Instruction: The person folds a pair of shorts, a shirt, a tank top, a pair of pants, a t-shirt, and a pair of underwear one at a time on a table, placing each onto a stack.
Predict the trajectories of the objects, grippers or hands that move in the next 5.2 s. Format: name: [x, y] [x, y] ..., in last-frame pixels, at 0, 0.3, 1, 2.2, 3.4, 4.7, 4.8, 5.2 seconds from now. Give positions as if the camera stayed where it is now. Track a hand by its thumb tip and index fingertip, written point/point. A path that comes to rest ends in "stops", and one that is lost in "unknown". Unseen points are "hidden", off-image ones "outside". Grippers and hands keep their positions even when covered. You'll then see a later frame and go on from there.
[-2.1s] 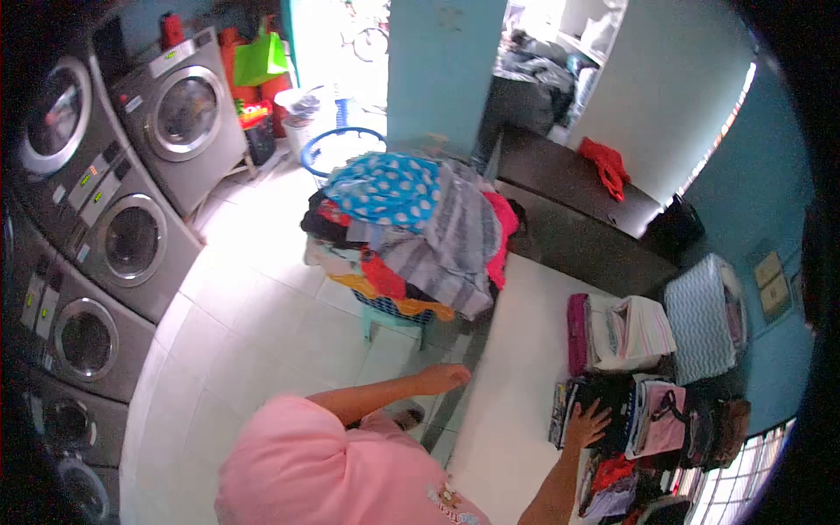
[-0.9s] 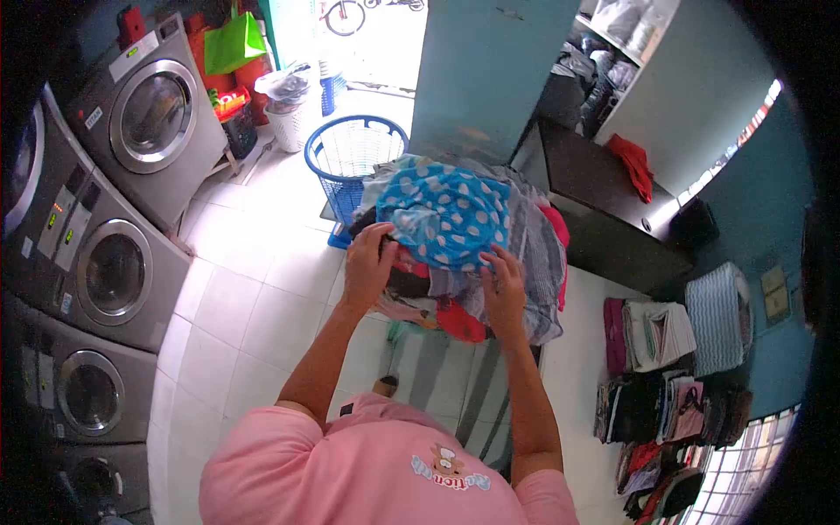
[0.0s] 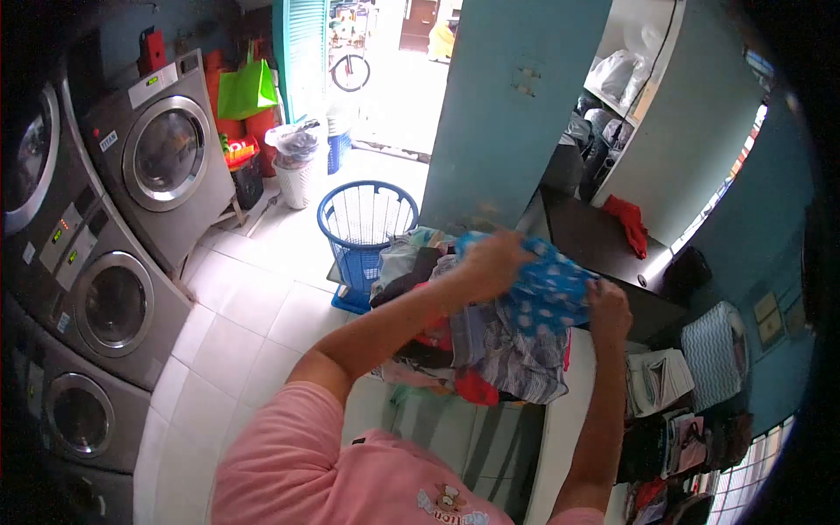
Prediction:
blue polka-dot shorts: [545, 285] [625, 354] [619, 462] [590, 521] outside stops
left hand: [510, 269]/[529, 258] [587, 354]/[604, 347] [632, 460]/[636, 447] outside/[627, 516] [564, 506]/[568, 508] [576, 518]/[585, 522] [571, 513]/[578, 518] [548, 522]/outside
right hand: [591, 286]/[600, 285] [657, 373]/[673, 352] [645, 487]/[669, 476] outside/[629, 522] outside outside outside outside

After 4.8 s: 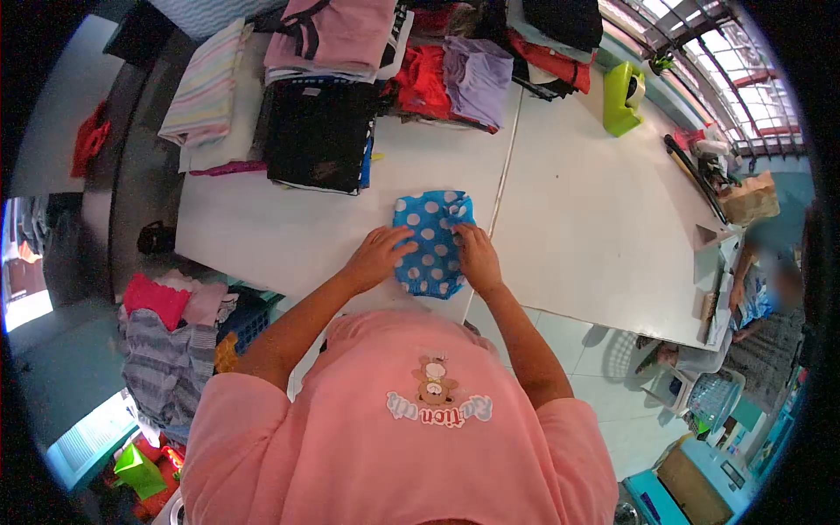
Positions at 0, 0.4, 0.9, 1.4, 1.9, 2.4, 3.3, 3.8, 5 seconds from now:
blue polka-dot shorts: [432, 243] [435, 241] [438, 220] [431, 220] [438, 224] [451, 208] [422, 188] [420, 195] [486, 63]
lavender underwear: [476, 80] [476, 80] [476, 80] [476, 80] [476, 80] [476, 80] [467, 56] [464, 75] [465, 108]
left hand: [398, 257]/[413, 245] [403, 290]/[421, 273] [412, 223]/[406, 209] [409, 219]/[399, 210] [405, 223]/[397, 205] [450, 221]/[450, 178] [408, 185]/[402, 168] [409, 189]/[403, 175] [467, 51]/[467, 52]
right hand: [461, 243]/[461, 226] [467, 289]/[459, 261] [471, 224]/[472, 225] [445, 206]/[471, 182] [449, 210]/[460, 200] [465, 199]/[448, 173] [475, 34]/[489, 28] [485, 70]/[500, 69] [531, 134]/[536, 124]

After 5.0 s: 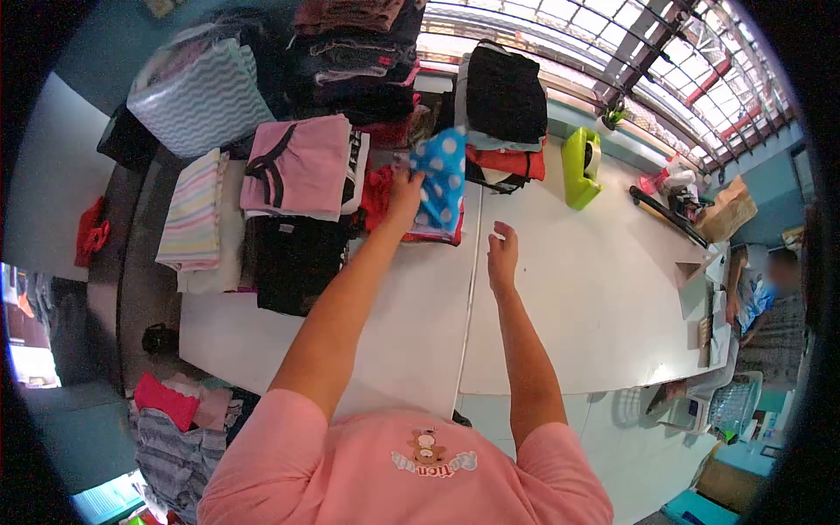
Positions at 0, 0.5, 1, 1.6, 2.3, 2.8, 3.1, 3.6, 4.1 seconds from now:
blue polka-dot shorts: [441, 176] [435, 190] [423, 192] [433, 193] stops
left hand: [421, 169]/[422, 167] [417, 182]/[404, 169] [410, 245]/[402, 222] [311, 417]/[298, 401] outside outside [183, 521]/[169, 513] [158, 512]/[148, 514] [141, 508]/[131, 500]
right hand: [492, 237]/[496, 225] [470, 199]/[472, 186] [400, 188]/[417, 164] [265, 206]/[257, 197] [157, 439]/[157, 434] [212, 523]/outside [193, 516]/[189, 520] [142, 485]/[138, 482] [165, 495]/[149, 468]

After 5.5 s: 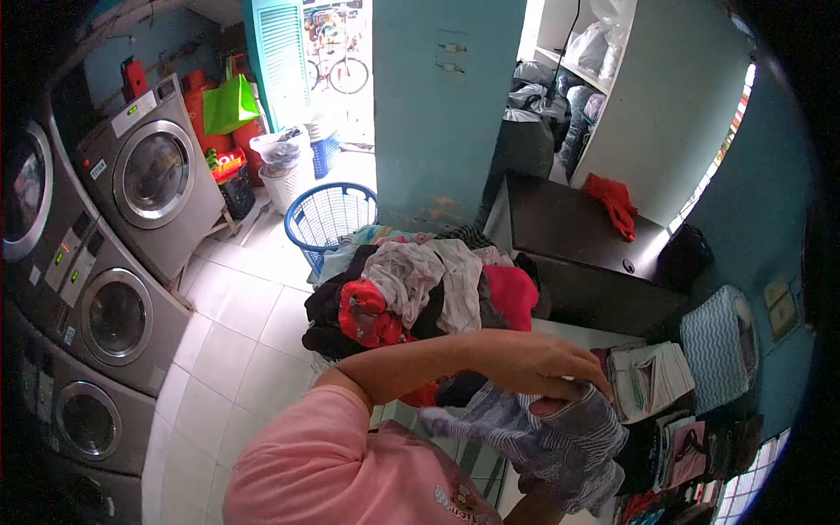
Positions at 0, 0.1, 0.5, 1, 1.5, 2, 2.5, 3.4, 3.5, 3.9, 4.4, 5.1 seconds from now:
gray striped shirt: [551, 436] [551, 439] [573, 390] [615, 407] [573, 393] [546, 382] [535, 382] [586, 471] [591, 483] outside outside outside
left hand: [565, 400]/[602, 397] [568, 395]/[605, 396] [613, 326]/[636, 325] [662, 350]/[681, 352] [622, 256]/[631, 267] [623, 301]/[633, 307] [621, 312]/[634, 316] [689, 485]/[698, 493] [696, 503]/[708, 506] unknown
right hand: [547, 447]/[536, 433] [543, 451]/[531, 437] [529, 414]/[519, 396] [556, 410]/[562, 400] [605, 445]/[602, 429] [592, 467]/[571, 440] [578, 449]/[568, 434] [570, 505]/[581, 491] [555, 517]/[577, 511] outside outside unknown

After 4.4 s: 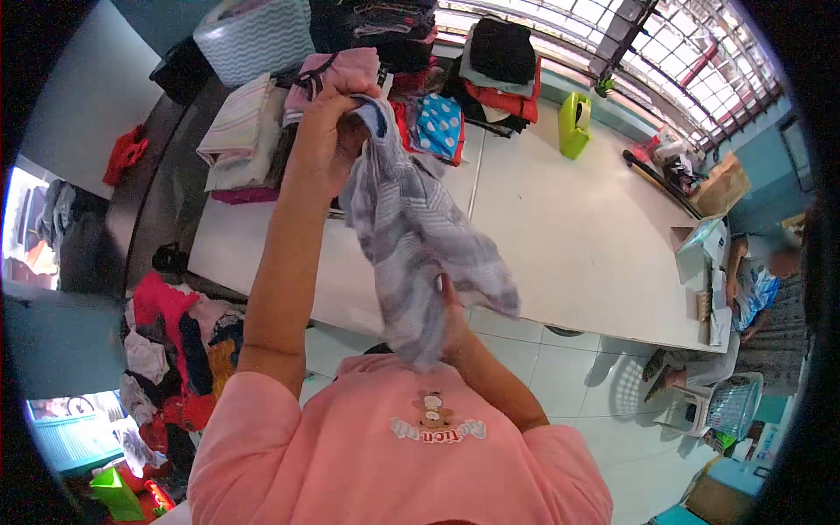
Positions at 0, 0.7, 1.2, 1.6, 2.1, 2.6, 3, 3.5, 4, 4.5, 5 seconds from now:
gray striped shirt: [417, 243] [521, 209] [538, 137] [518, 218] [516, 217] [511, 221] [515, 214] [511, 218] [511, 218] [513, 219] [512, 238]
left hand: [348, 100]/[358, 85] [427, 103]/[438, 96] [453, 150]/[469, 139] [455, 275]/[460, 264] [460, 218]/[467, 201] [448, 219]/[442, 192] [440, 206]/[437, 200] [444, 208]/[445, 192] [463, 272]/[485, 258] [455, 269]/[475, 260] [463, 300]/[476, 288]
right hand: [458, 268]/[405, 269] [596, 142]/[588, 139] [611, 187]/[607, 176] [561, 287]/[566, 283] [560, 269]/[567, 254] [565, 273]/[570, 265] [583, 245]/[584, 242] [569, 242]/[574, 234] [555, 258]/[564, 246] [569, 270]/[568, 263] [565, 297]/[567, 285]

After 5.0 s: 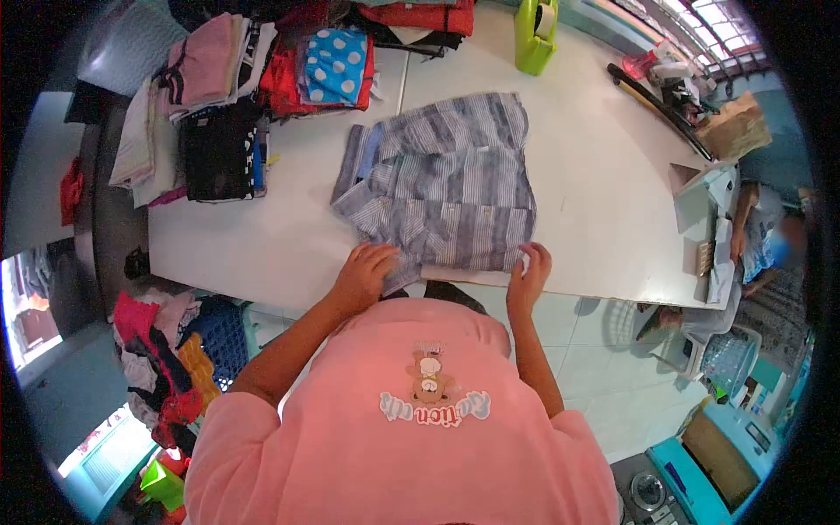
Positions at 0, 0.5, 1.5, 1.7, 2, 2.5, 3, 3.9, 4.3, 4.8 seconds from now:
gray striped shirt: [444, 192] [436, 181] [439, 192] [439, 211] [441, 214] [450, 213] [438, 204] [429, 198] [438, 198] [442, 230]
left hand: [386, 274]/[399, 259] [403, 237]/[410, 209] [356, 175]/[352, 162] [358, 220]/[358, 208] [351, 208]/[351, 198] [371, 175]/[374, 164] [381, 139]/[385, 127] [375, 194]/[376, 170] [373, 269]/[383, 257] [372, 223]/[373, 216]
right hand: [518, 261]/[520, 247] [474, 236]/[480, 209] [539, 148]/[545, 135] [542, 221]/[542, 206] [538, 223]/[538, 212] [544, 210]/[542, 203] [523, 169]/[525, 176] [498, 199]/[504, 176] [498, 269]/[496, 253] [520, 243]/[521, 236]

